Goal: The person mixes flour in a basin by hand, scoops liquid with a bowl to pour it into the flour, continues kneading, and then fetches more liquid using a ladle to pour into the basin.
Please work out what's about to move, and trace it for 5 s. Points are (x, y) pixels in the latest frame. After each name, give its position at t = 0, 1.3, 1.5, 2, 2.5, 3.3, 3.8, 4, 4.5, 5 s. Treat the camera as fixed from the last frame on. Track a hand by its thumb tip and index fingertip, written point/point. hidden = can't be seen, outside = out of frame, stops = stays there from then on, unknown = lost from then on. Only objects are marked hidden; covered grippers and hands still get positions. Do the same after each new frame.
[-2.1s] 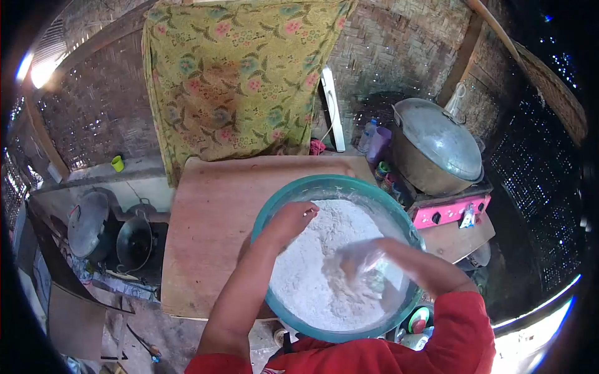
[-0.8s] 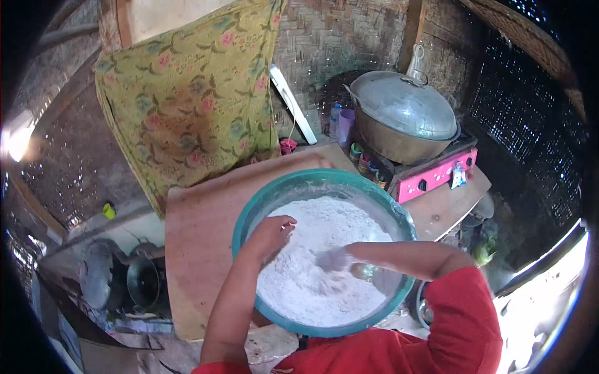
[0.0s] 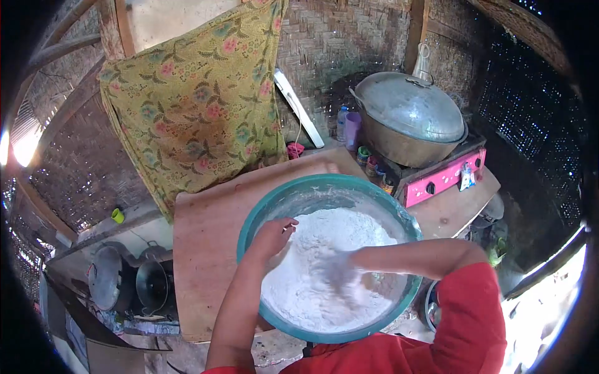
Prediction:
right hand: (333, 285)/(315, 272) (329, 283)/(326, 273) (298, 287)/(301, 277) (335, 279)/(329, 276) (304, 282)/(300, 276) (326, 293)/(317, 277) (342, 264)/(323, 243) (340, 291)/(314, 275) (341, 271)/(332, 258) (281, 284)/(283, 280)

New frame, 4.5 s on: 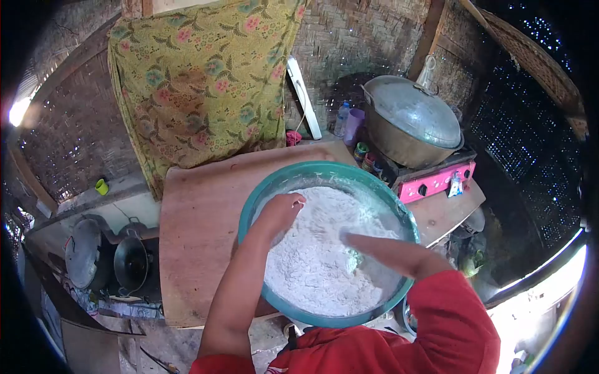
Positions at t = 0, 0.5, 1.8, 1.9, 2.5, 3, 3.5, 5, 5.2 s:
left hand: (300, 207)/(302, 202) (296, 204)/(298, 199) (293, 203)/(294, 197) (292, 204)/(293, 198) (297, 205)/(300, 200) (300, 211)/(303, 205) (300, 206)/(303, 200) (291, 234)/(288, 228) (286, 230)/(282, 225)
right hand: (338, 258)/(329, 246) (280, 267)/(281, 263) (323, 216)/(319, 211) (312, 226)/(307, 219) (360, 242)/(350, 223) (345, 275)/(334, 257) (313, 252)/(313, 242) (341, 256)/(330, 254) (293, 246)/(284, 241)

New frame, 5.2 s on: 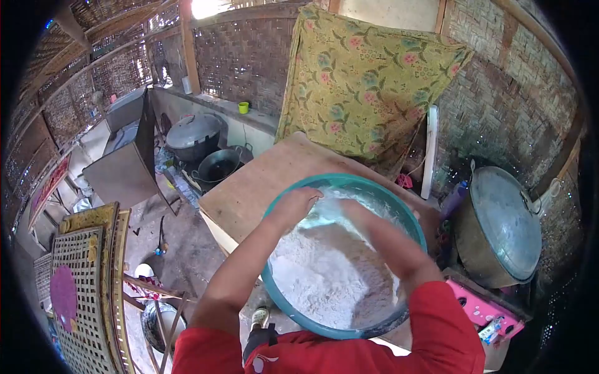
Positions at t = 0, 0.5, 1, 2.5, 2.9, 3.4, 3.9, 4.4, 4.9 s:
white flour: (331, 264) (332, 260) (332, 260) (330, 265) (331, 271) (319, 240) (332, 260) (332, 260) (326, 243)
left hand: (317, 200)/(319, 197) (318, 214)/(321, 208) (322, 215)/(328, 208) (334, 197)/(340, 195) (340, 205)/(347, 201) (354, 201)/(362, 195) (351, 207)/(359, 203) (352, 205)/(360, 201) (347, 203)/(355, 199)
right hand: (317, 227)/(317, 221) (346, 260)/(338, 255) (318, 264)/(319, 261) (322, 252)/(327, 250) (373, 254)/(377, 254) (308, 245)/(324, 234) (342, 237)/(352, 242) (354, 275)/(356, 279) (308, 236)/(317, 227)

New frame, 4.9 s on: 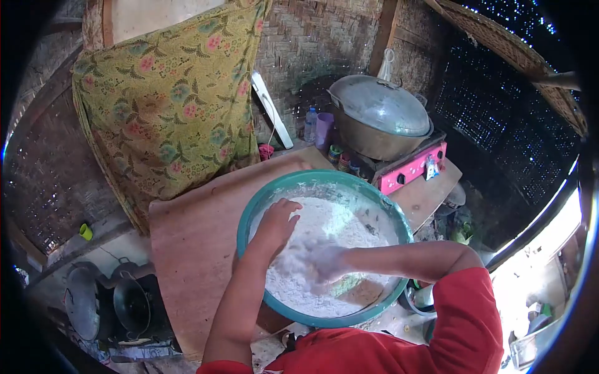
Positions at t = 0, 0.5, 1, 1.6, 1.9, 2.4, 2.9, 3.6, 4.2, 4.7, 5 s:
left hand: (296, 218)/(298, 209) (293, 225)/(292, 214) (294, 218)/(292, 207) (299, 227)/(294, 216) (322, 270)/(321, 241) (298, 249)/(306, 224) (301, 246)/(289, 215) (321, 246)/(317, 220) (333, 262)/(345, 229) (291, 271)/(307, 237) (284, 251)/(287, 229)
right hand: (308, 271)/(297, 259) (301, 272)/(302, 264) (296, 237)/(296, 235) (324, 221)/(320, 220) (326, 276)/(310, 256) (317, 245)/(319, 242) (304, 233)/(296, 223) (329, 244)/(324, 235) (354, 253)/(345, 238) (330, 290)/(317, 282) (306, 292)/(304, 285)

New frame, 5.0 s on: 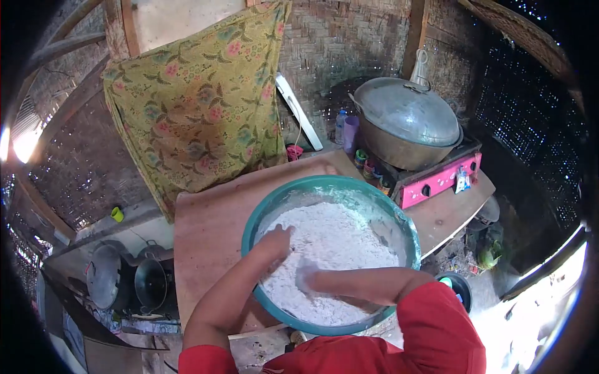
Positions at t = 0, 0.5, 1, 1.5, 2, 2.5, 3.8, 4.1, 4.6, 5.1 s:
left hand: (286, 253)/(293, 232) (304, 245)/(292, 212) (336, 253)/(340, 225) (311, 283)/(318, 254) (310, 252)/(318, 227) (337, 267)/(349, 235) (308, 227)/(298, 221) (315, 265)/(317, 248) (297, 248)/(296, 241) (340, 265)/(359, 236)
right hand: (303, 295)/(303, 288) (314, 239)/(316, 234) (352, 245)/(353, 237) (330, 277)/(328, 250) (327, 252)/(329, 241) (361, 262)/(360, 249) (320, 228)/(319, 220) (326, 267)/(324, 251) (321, 243)/(326, 241) (358, 267)/(360, 255)

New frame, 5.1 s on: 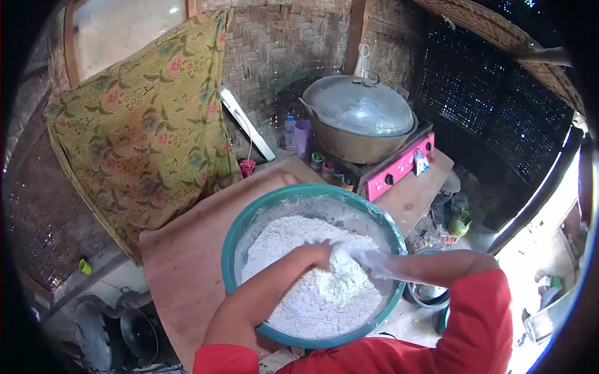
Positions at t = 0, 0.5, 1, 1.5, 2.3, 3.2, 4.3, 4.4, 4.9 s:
white flour: (313, 277) (314, 274) (320, 272) (337, 260) (316, 275) (308, 277) stops
left hand: (326, 273)/(337, 240) (305, 295)/(326, 259) (305, 263)/(316, 234) (325, 272)/(319, 237) (310, 298)/(316, 262) (310, 285)/(317, 244) (299, 275)/(300, 255) (295, 276)/(292, 256) (280, 251)/(275, 244)
right hand: (346, 270)/(343, 257) (327, 290)/(324, 271) (306, 285)/(302, 269) (315, 301)/(310, 284) (334, 285)/(320, 272) (332, 258)/(327, 247) (332, 273)/(326, 260) (321, 253)/(317, 242) (324, 264)/(323, 256)

